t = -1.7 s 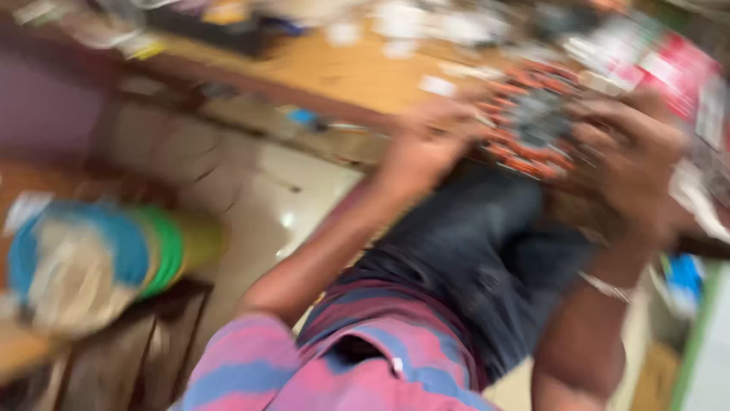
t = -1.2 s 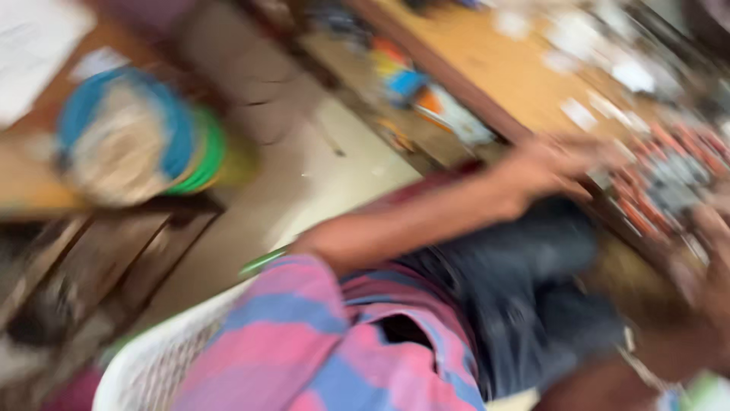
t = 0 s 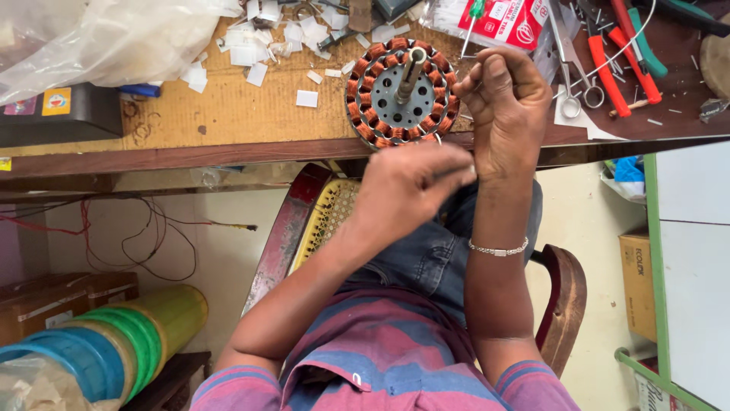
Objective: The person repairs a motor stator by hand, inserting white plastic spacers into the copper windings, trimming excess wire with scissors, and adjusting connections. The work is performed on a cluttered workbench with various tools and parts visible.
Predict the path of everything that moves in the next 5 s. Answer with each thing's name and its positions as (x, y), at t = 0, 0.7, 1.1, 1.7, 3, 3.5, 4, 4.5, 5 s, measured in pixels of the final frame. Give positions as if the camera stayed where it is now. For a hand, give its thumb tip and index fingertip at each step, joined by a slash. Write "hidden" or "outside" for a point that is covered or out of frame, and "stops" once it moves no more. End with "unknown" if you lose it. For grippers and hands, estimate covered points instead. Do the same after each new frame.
thin white plastic sleeves: hidden (404, 93) (407, 96) (408, 98) (402, 113) (409, 111) (397, 107) (340, 81) (380, 85)
left hand: (469, 173)/(469, 156) (393, 85)/(397, 82) (396, 90)/(398, 87) (399, 93)/(399, 87) (400, 111)/(400, 101) (406, 121)/(407, 110) (394, 116)/(385, 107) (337, 79)/(338, 77) (365, 78)/(371, 73)
right hand: (497, 60)/(487, 57) (433, 111)/(437, 110) (431, 111)/(432, 108) (433, 111)/(433, 107) (441, 103)/(454, 98) (408, 111)/(446, 59) (402, 125)/(418, 92) (429, 118)/(438, 120) (425, 121)/(433, 122)

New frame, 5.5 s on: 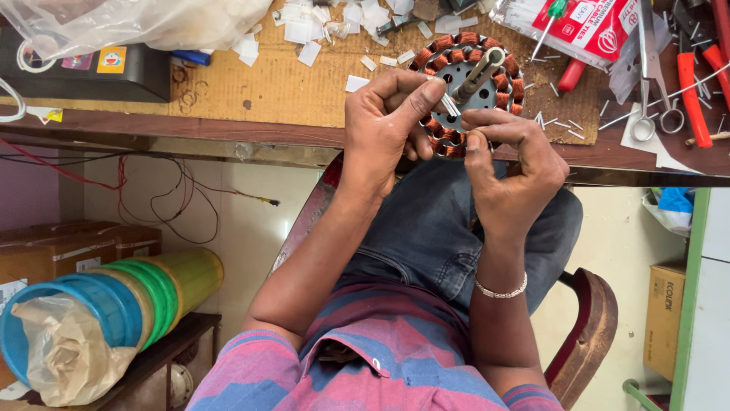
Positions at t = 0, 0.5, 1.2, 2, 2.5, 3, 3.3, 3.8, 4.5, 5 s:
thin white plastic sleeves: (445, 98) (446, 97) (451, 101) (464, 116) (463, 116) (465, 118) (516, 112) (521, 105) (519, 104) (525, 107)
left hand: (434, 84)/(435, 86) (435, 86)/(436, 88) (445, 96)/(444, 95) (462, 116)/(459, 107) (465, 114)/(466, 108) (464, 114)/(465, 102) (503, 122)/(516, 101) (501, 110)/(523, 78) (499, 113)/(517, 84) (512, 113)/(522, 88)
right hand: (476, 132)/(481, 132) (475, 130)/(480, 132) (473, 126)/(487, 120) (472, 129)/(478, 115) (468, 130)/(480, 124) (467, 132)/(479, 126) (494, 124)/(513, 107) (497, 108)/(513, 107) (497, 112)/(512, 108) (509, 122)/(514, 109)

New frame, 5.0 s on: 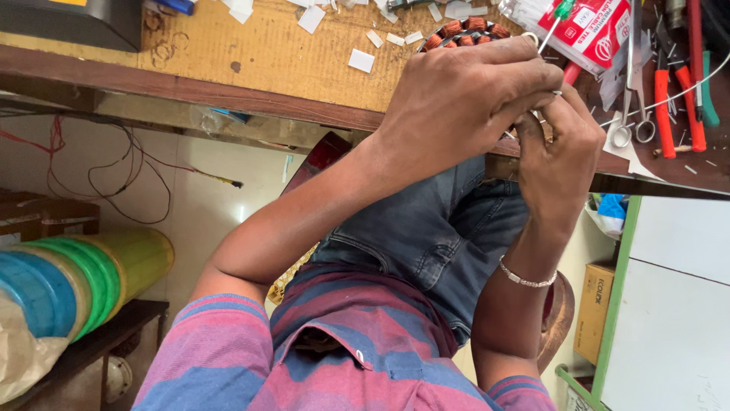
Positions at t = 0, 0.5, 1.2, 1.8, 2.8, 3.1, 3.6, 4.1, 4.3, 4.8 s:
thin white plastic sleeves: (557, 94) (549, 95) (546, 94) hidden (438, 114) (448, 129) (452, 115) (415, 68) (384, 51) (428, 83)
left hand: (542, 99)/(556, 74) (520, 104)/(551, 67) (512, 106)/(542, 68) (518, 95)/(533, 73) (434, 123)/(442, 108) (446, 134)/(455, 122) (457, 127)/(463, 110) (423, 80)/(425, 69) (387, 57)/(388, 47) (427, 77)/(431, 82)
right hand: (520, 114)/(526, 101) (518, 111)/(529, 92) (519, 113)/(525, 99) (526, 105)/(532, 90) (481, 116)/(490, 108) (486, 118)/(498, 111) (473, 131)/(480, 121) (477, 133)/(487, 130) (479, 127)/(491, 130) (462, 129)/(478, 133)

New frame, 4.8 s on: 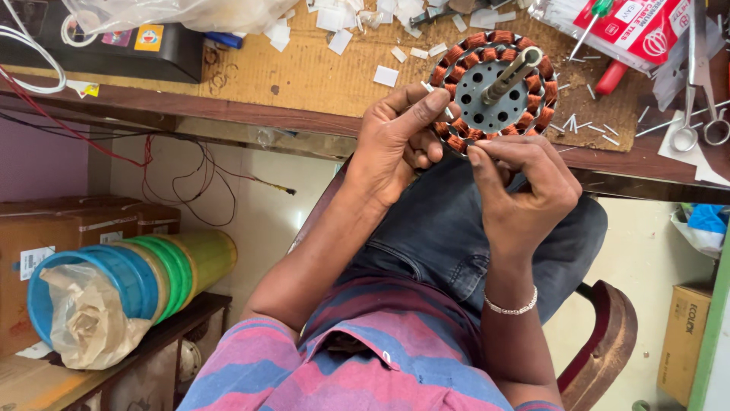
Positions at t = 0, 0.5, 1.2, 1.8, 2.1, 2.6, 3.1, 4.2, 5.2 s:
thin white plastic sleeves: (438, 100) (446, 105) (452, 111) (461, 125) (459, 124) (467, 134) (475, 133) hidden (465, 176)
left hand: (435, 96)/(442, 99) (439, 97)/(442, 106) (450, 106)/(453, 113) (463, 124)/(466, 124) (463, 128)/(467, 123) (475, 140)/(475, 130) (469, 133)/(481, 127) (508, 135)/(525, 115) (468, 183)/(467, 170)
right hand: (472, 143)/(487, 147) (473, 142)/(486, 142) (470, 135)/(483, 135) (481, 136)/(491, 132) (491, 142)/(498, 136) (479, 149)/(489, 138) (492, 137)/(503, 140) (508, 141)/(515, 139) (505, 161)/(507, 152)

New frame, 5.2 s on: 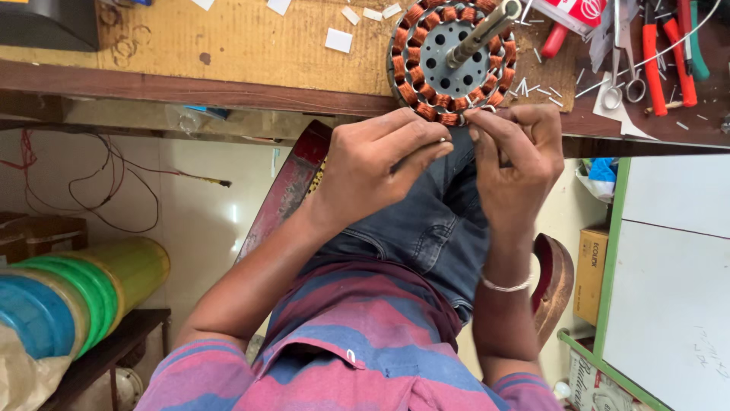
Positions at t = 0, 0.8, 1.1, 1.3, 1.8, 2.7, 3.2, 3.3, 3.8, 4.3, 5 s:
copper-wound motor stator: (452, 60) (448, 57) (453, 59) (456, 58) (463, 64) (466, 53) (462, 53) (463, 55) (461, 57) (468, 58) (467, 55)
thin white plastic sleeves: (443, 140) (470, 153) (473, 150) hidden hidden hidden hidden hidden hidden hidden (430, 99)
left hand: (446, 148)/(444, 133) (462, 159)/(468, 144) (466, 153)/(474, 137) (463, 155)/(477, 142) (457, 156)/(475, 144) (463, 138)/(493, 111) (468, 131)/(484, 106) (459, 129)/(471, 105) (484, 133)/(487, 105) (424, 121)/(427, 90) (413, 87)/(423, 87)
right hand: (473, 123)/(476, 113) (520, 146)/(539, 108) (523, 144)/(505, 132) (519, 135)/(491, 124) (490, 133)/(484, 124) (530, 129)/(524, 130) (534, 123)/(522, 127) (535, 123)/(521, 127) (536, 128)/(518, 137) (541, 140)/(540, 127) (460, 128)/(470, 129)

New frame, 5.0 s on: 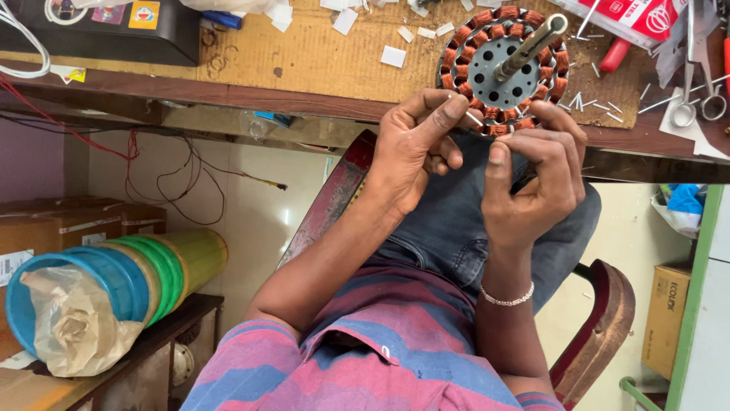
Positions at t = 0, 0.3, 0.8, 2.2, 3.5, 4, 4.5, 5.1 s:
thin white plastic sleeves: (468, 112) (465, 114) (468, 117) (468, 115) (468, 119) (464, 120) (466, 128) hidden
left hand: (452, 101)/(462, 101) (450, 100)/(462, 101) (455, 105)/(464, 103) (453, 104)/(462, 104) (455, 111)/(459, 106) (460, 124)/(458, 112) (474, 133)/(479, 116) (452, 136)/(455, 121)
right hand: (494, 139)/(504, 141) (481, 139)/(493, 139) (482, 138)/(494, 133) (485, 134)/(496, 135) (474, 143)/(506, 124) (479, 135)/(493, 132) (490, 139)/(499, 134) (461, 150)/(480, 130)

